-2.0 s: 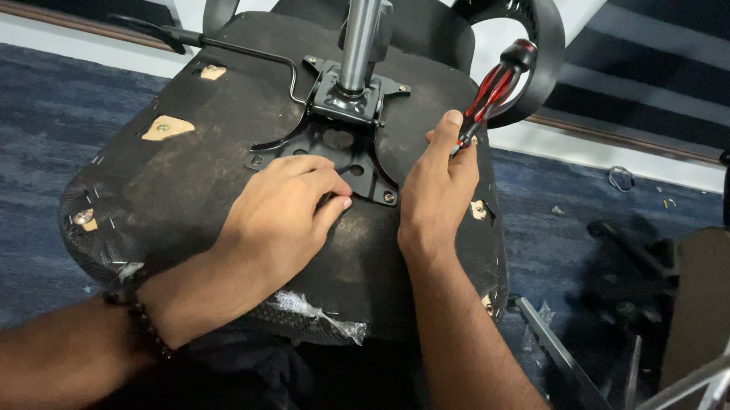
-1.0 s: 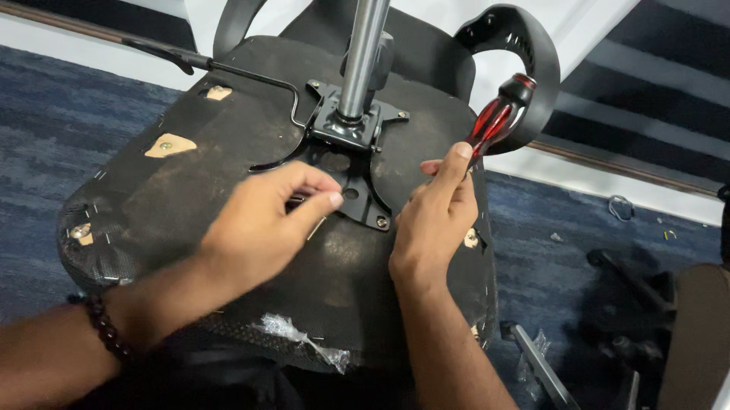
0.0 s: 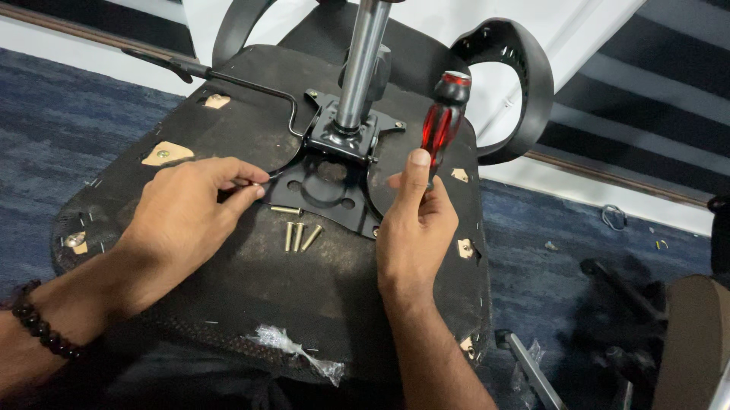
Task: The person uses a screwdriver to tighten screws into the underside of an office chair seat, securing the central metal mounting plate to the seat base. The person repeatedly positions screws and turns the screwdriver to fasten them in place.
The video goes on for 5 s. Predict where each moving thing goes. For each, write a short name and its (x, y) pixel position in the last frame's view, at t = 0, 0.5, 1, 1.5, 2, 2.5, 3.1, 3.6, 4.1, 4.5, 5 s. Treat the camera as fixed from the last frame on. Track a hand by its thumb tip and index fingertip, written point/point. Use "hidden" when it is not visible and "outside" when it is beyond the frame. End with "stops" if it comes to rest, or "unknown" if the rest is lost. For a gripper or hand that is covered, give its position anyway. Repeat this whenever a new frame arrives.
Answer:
red and black screwdriver: (439, 131) (373, 40) (300, 69) (340, 83) (423, 141) (382, 181) (382, 186) (379, 185) (374, 183) stops
brass-colored screw: (242, 182) hidden hidden hidden hidden (216, 185) (223, 189) (222, 193) (211, 208) (223, 203) (237, 197)
left hand: (261, 191)/(259, 182) (249, 192)/(244, 184) (259, 190)/(249, 190) (243, 188)/(240, 173) (247, 181)/(246, 171) (267, 204)/(255, 178) (269, 211)/(250, 181) (270, 210)/(256, 176) (252, 210)/(242, 199) (261, 202)/(247, 194) (239, 173)/(259, 132)
right hand: (420, 163)/(391, 194) (356, 45)/(337, 81) (276, 41)/(279, 62) (317, 69)/(313, 100) (389, 143)/(395, 170) (353, 186)/(370, 211) (364, 198)/(380, 200) stops

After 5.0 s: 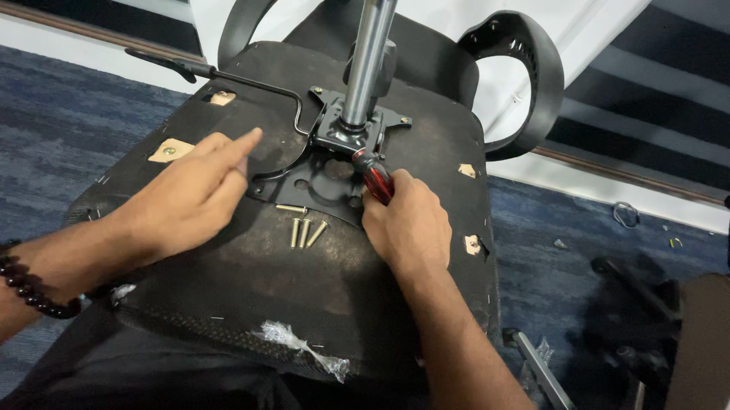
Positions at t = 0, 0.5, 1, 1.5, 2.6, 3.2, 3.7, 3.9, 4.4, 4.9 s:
red and black screwdriver: (380, 182) (379, 182) (377, 180) (363, 144) (276, 92) (265, 87) (236, 70) (238, 67) (208, 85) (221, 66)
brass-colored screw: (244, 192) (258, 186) hidden hidden hidden hidden hidden hidden hidden hidden
left hand: (246, 168)/(265, 127) (258, 188)/(256, 182) (262, 185)/(258, 179) (263, 195)/(251, 189) (270, 193)/(258, 191) (270, 190)/(264, 186) (273, 188)/(263, 187) (271, 189)/(265, 181) (266, 186)/(251, 186) (273, 186)/(259, 178)
right hand: (370, 191)/(388, 195) (369, 191)/(389, 195) (370, 192)/(388, 193) (338, 152)/(352, 170) (253, 62)/(273, 75) (241, 54)/(257, 68) (209, 95)/(255, 73) (208, 89)/(251, 61) (199, 124)/(192, 83) (185, 99)/(225, 106)

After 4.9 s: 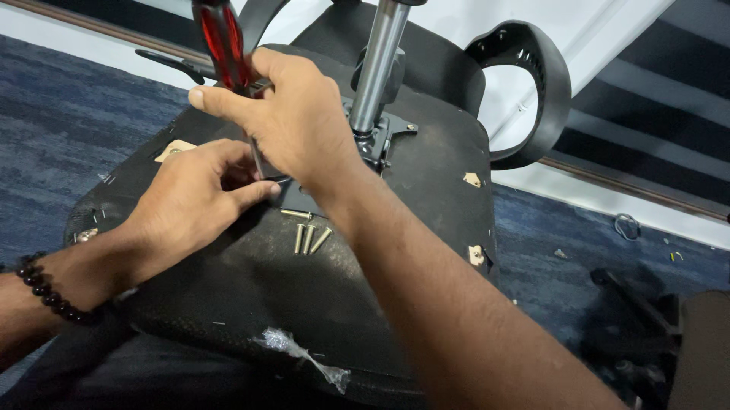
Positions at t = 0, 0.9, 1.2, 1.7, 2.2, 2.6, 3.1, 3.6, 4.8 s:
red and black screwdriver: (233, 66) (233, 71) (230, 75) (245, 83) (245, 85) (251, 86) (263, 88) (256, 88) (277, 92)
left hand: (279, 187)/(264, 178) (280, 194)/(255, 185) (272, 186)/(259, 175) (272, 194)/(256, 177) (269, 194)/(250, 187) (257, 181)/(252, 179) (262, 180)/(252, 188) (259, 179)/(258, 175) (262, 179)/(268, 186)
right hand: (196, 99)/(235, 106) (208, 108)/(243, 93) (234, 120)/(241, 89) (253, 141)/(244, 137) (255, 149)/(253, 138) (252, 144)/(260, 144) (260, 149)/(253, 142) (254, 148)/(256, 142) (267, 152)/(262, 142)

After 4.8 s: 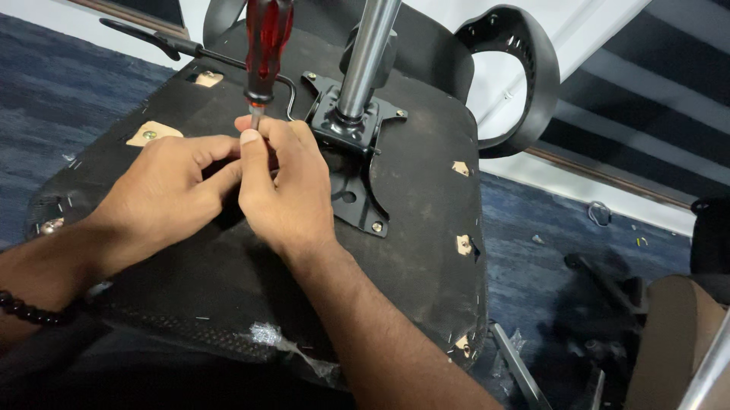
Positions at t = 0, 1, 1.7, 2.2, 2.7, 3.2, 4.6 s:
red and black screwdriver: (261, 75) (240, 79) (241, 83) (229, 83) stops
left hand: (246, 168)/(252, 176) (242, 164)/(246, 173) (248, 166)/(253, 169) (240, 165)/(240, 150) (238, 163)/(243, 166) (244, 162)/(245, 167) (242, 164)/(238, 169)
right hand: (251, 140)/(245, 128) (234, 139)/(239, 136) (238, 140)/(237, 139) (226, 138)/(241, 137) (231, 141)/(238, 138) (232, 140)/(241, 138) (230, 138)/(251, 145)

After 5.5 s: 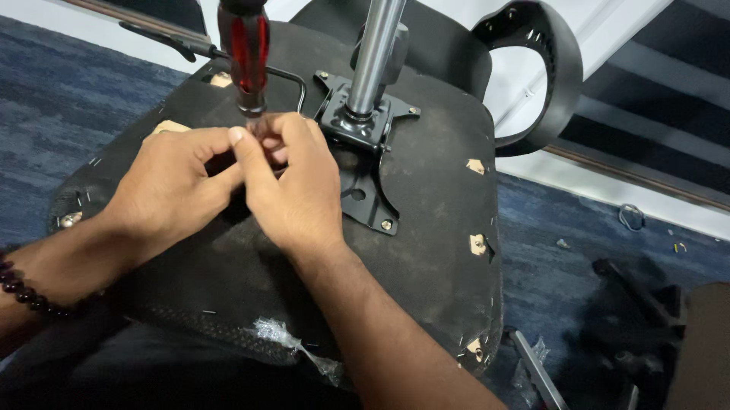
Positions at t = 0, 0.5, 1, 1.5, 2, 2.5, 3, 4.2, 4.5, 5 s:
red and black screwdriver: (250, 80) (246, 73) (221, 78) (226, 84) (226, 77) (238, 72) (256, 71) (307, 77) (266, 80) (263, 59)
right hand: (238, 139)/(256, 135) (250, 134)/(244, 123) (241, 134)/(243, 121) (239, 139)/(245, 128) (239, 137)/(248, 114) (240, 132)/(245, 126) (247, 129)/(259, 130) (262, 133)/(284, 141) (233, 157)/(260, 148) (439, 206)/(502, 210)

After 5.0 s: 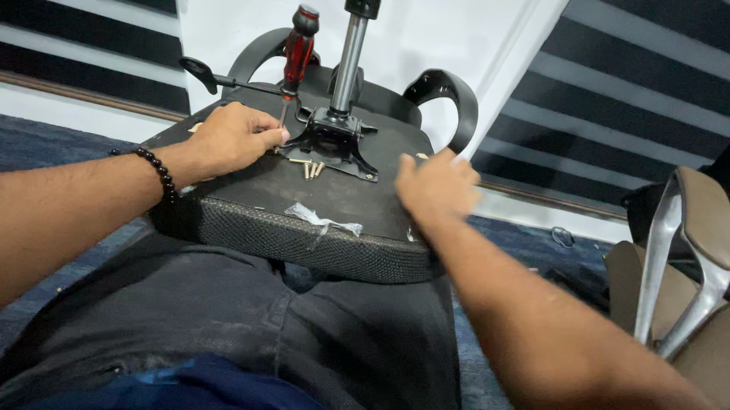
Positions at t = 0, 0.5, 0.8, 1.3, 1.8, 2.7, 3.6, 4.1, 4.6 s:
red and black screwdriver: (293, 73) (268, 64) (259, 63) (248, 60) (270, 58) (419, 157) (439, 183) (443, 181) (444, 177)
left hand: (283, 136)/(280, 141) (277, 131)/(273, 142) (278, 131)/(276, 141) (281, 128)/(277, 142) (278, 131)/(277, 139) (245, 136)/(211, 121) (205, 125)/(177, 156) (209, 126)/(183, 152) (205, 126)/(186, 154)
right hand: (406, 164)/(446, 165) (426, 190)/(412, 215) (433, 198)/(414, 220) (439, 204)/(416, 223) (444, 191)/(451, 200) (414, 156)/(426, 138) (427, 189)/(452, 202) (431, 189)/(451, 200) (432, 183)/(451, 195)

